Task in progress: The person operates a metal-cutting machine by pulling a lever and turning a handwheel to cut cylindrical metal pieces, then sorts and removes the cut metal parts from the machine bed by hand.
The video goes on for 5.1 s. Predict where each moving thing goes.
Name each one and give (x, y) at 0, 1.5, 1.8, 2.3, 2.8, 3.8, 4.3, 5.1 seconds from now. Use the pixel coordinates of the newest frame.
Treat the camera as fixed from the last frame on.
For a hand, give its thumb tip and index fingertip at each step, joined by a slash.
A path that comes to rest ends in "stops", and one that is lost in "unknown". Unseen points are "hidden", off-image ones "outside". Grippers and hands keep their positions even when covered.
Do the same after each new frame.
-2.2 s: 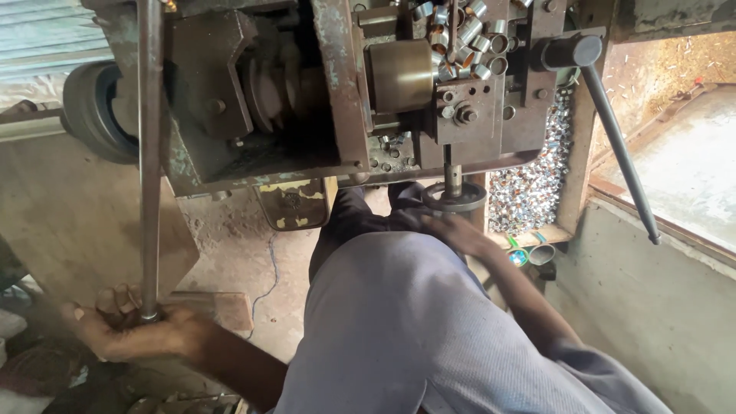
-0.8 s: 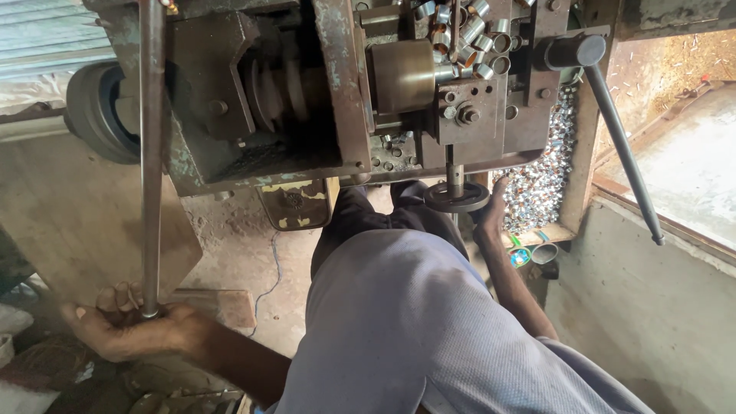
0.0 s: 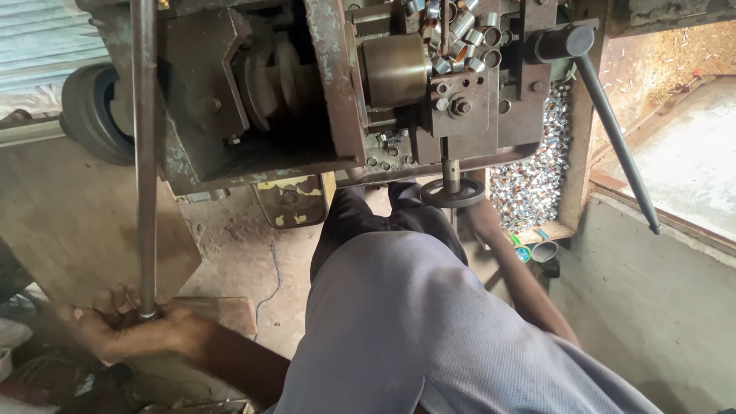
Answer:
long steel lever: (146, 159) (168, 160) (177, 155) (198, 152) (202, 147) stops
bunch of cut metal rings: (462, 37) (462, 37) (422, 41) (421, 37) (423, 38) (430, 38) hidden hidden
left hand: (77, 323)/(66, 296) (210, 265)/(181, 247) (222, 260)/(195, 241) (240, 254)/(217, 237) (246, 249)/(221, 233) (246, 247)/(223, 231) stops
right hand: (455, 199)/(451, 200) (463, 103)/(477, 10) (457, 98)/outside (458, 64)/outside (434, 41)/(423, 7) (428, 29)/(416, 16) (423, 25)/(410, 14) outside

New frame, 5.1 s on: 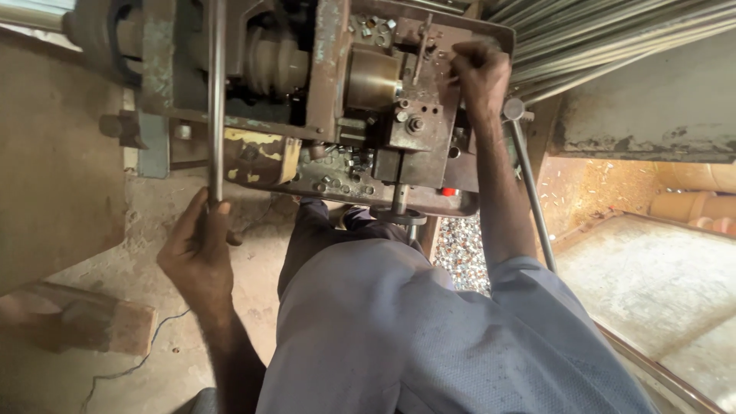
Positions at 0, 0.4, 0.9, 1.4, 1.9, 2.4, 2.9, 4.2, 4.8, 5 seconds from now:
long steel lever: (217, 101) (209, 94) (210, 93) (207, 91) (210, 92) (211, 105) (210, 103) (204, 102) (210, 107) (211, 107)
single cut metal ring: (453, 152) (453, 152) (453, 152) (455, 151) (458, 149) (470, 121) hidden hidden hidden hidden
left hand: (225, 208)/(203, 189) (222, 211)/(201, 192) (223, 210)/(204, 192) (222, 215)/(204, 198) (223, 216)/(204, 201) (225, 218)/(206, 202) (223, 220)/(205, 205) (214, 222)/(198, 208) (216, 218)/(202, 206) (215, 216)/(200, 204)
right hand: (457, 58)/(456, 49) (466, 63)/(478, 19) (469, 88)/(469, 80) (457, 133)/(451, 120) (457, 150)/(460, 136) (467, 128)/(469, 117) (520, 123)/(528, 112) (504, 141)/(514, 132) (460, 90)/(479, 71) (458, 91)/(482, 78)

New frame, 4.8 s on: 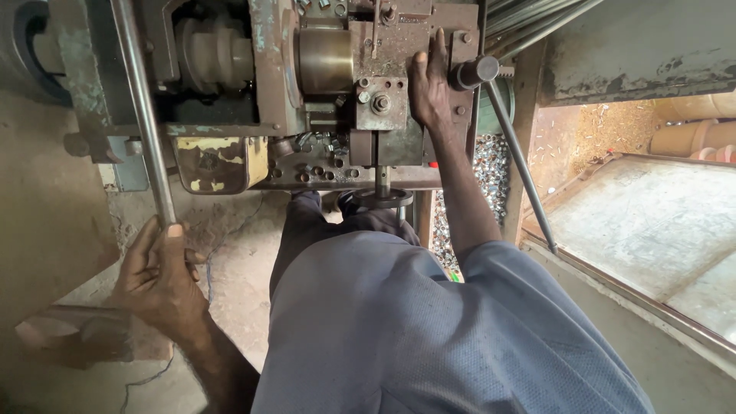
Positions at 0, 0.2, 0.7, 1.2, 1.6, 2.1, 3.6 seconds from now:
long steel lever: (145, 113) (145, 113) (142, 110) (140, 118) (142, 118) (136, 106) (123, 92)
left hand: (174, 231)/(157, 219) (172, 228)/(154, 217) (172, 229)/(153, 216) (170, 230)/(152, 219) (164, 220)/(144, 204) (165, 214)/(140, 190) (160, 236)/(138, 193)
right hand: (426, 57)/(446, 32) (424, 59)/(451, 40) (415, 82)/(430, 71) (420, 60)/(429, 52) (433, 73)/(429, 80) (338, 174)/(341, 168) (308, 94)/(308, 91)

